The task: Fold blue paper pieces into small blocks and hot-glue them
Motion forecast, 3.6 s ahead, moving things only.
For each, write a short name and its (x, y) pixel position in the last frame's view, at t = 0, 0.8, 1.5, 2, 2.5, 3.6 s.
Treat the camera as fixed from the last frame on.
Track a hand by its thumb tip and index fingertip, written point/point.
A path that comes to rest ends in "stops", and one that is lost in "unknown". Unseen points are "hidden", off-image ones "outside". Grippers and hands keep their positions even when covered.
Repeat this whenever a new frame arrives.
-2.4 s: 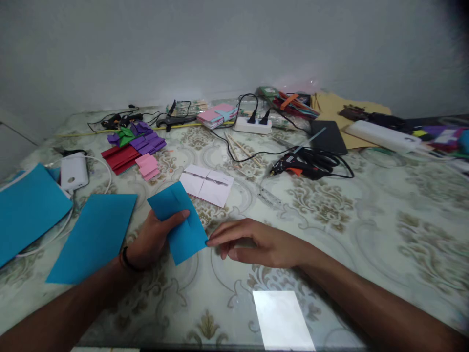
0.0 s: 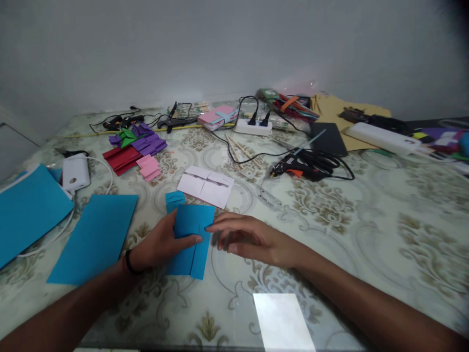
right hand: (228, 250)/(206, 233) (229, 238)/(210, 223) (226, 244)/(206, 231) (226, 252)/(203, 243) (229, 234)/(211, 215) (228, 234)/(210, 221)

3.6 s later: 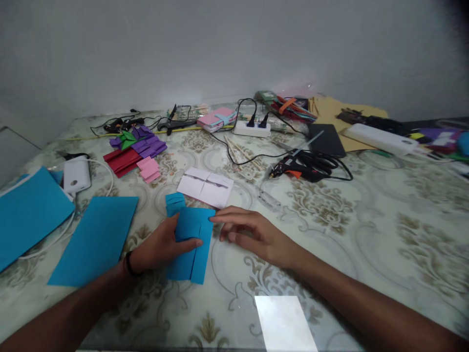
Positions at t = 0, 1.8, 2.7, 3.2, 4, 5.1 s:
long folded blue paper: (191, 244) (207, 240) (211, 247) (212, 255) stops
right hand: (227, 235)/(210, 223) (221, 231)/(221, 230) (225, 233)/(217, 234) (222, 243)/(211, 245) (225, 239)/(211, 246) (220, 254)/(215, 254)

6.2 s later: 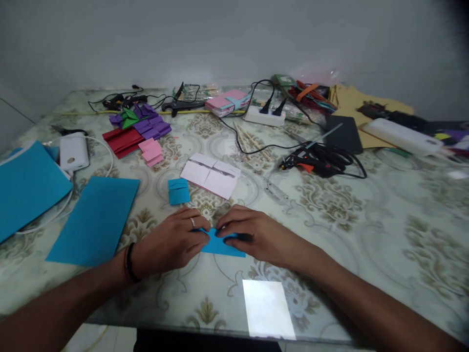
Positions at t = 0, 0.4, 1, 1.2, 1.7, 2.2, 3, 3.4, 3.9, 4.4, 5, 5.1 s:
left hand: (208, 239)/(205, 248) (210, 250)/(210, 244) (205, 241)/(216, 238) (205, 243)/(216, 238) (205, 241)/(217, 236) stops
right hand: (225, 243)/(218, 243) (227, 242)/(220, 243) (228, 254)/(222, 257) (228, 254)/(223, 257) (227, 236)/(216, 231) (230, 233)/(216, 229) (231, 234)/(216, 231) (223, 237)/(210, 222) (223, 237)/(212, 225) (231, 239)/(218, 237) stops

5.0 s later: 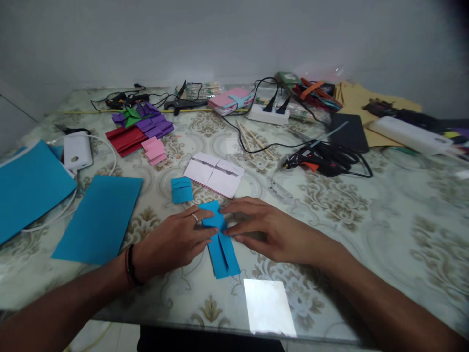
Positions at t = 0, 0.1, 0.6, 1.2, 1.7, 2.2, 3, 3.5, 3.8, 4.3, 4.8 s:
long folded blue paper: (219, 239) (219, 239) (219, 239) (218, 238) (214, 225) stops
left hand: (210, 238)/(218, 234) (210, 237)/(218, 234) (211, 238)/(218, 235) (209, 234)/(215, 237) (202, 224)/(208, 225) (201, 225)/(211, 224) (209, 236)/(211, 231) (208, 235)/(212, 231) (207, 236)/(212, 230) (209, 237)/(214, 229) (212, 237)/(213, 230)
right hand: (236, 239)/(223, 237) (237, 238)/(224, 237) (237, 240)/(225, 239) (235, 247)/(223, 248) (235, 245)/(222, 242) (235, 246)/(222, 243) (235, 253)/(221, 253) (234, 257)/(223, 257) (230, 249)/(218, 246) (224, 236)/(217, 222) (218, 229)/(212, 210)

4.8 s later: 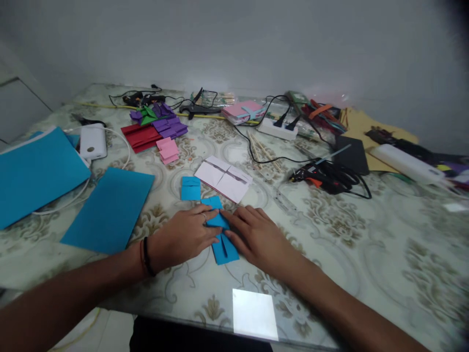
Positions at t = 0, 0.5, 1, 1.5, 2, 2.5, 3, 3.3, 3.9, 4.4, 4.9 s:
long folded blue paper: (220, 230) (219, 229) (219, 230) (219, 230) (218, 231) (218, 230) (218, 231) (219, 231) (218, 231) (223, 238) (227, 236)
left hand: (219, 238)/(220, 232) (218, 239)/(221, 232) (217, 240)/(221, 233) (217, 239)/(221, 237) (214, 240)/(221, 236) (222, 251)/(222, 239) (221, 250)/(223, 240) (220, 250)/(223, 241) (219, 251)/(220, 233) (221, 244)/(222, 229) (219, 237)/(224, 228)
right hand: (226, 231)/(221, 213) (223, 223)/(218, 205) (224, 221)/(218, 203) (243, 251)/(227, 226) (258, 285)/(235, 253) (248, 285)/(234, 255) (244, 260)/(229, 229) (237, 236)/(224, 213) (257, 286)/(234, 253) (230, 247)/(229, 228) (231, 231)/(224, 218)

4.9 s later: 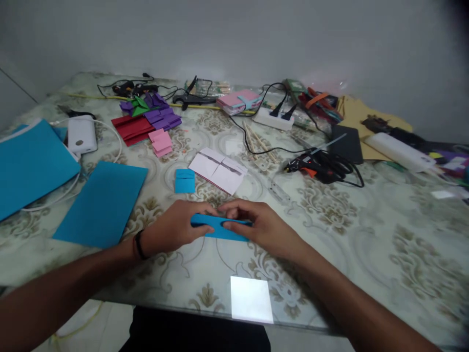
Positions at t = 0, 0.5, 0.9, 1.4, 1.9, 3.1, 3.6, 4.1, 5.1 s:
long folded blue paper: (221, 227) (222, 232) (218, 250) (212, 249) (213, 246) (216, 239) (215, 237) (207, 247) (215, 257)
left hand: (213, 228)/(218, 219) (218, 234)/(198, 239) (226, 246)/(213, 257) (223, 243)/(207, 254) (224, 235)/(219, 245) unknown
right hand: (224, 222)/(217, 210) (231, 221)/(228, 221) (224, 227)/(233, 238) (224, 227)/(233, 243) (224, 224)/(238, 240) (224, 227)/(233, 235) (227, 223)/(231, 228) (220, 233)/(230, 235) (224, 223)/(227, 227)

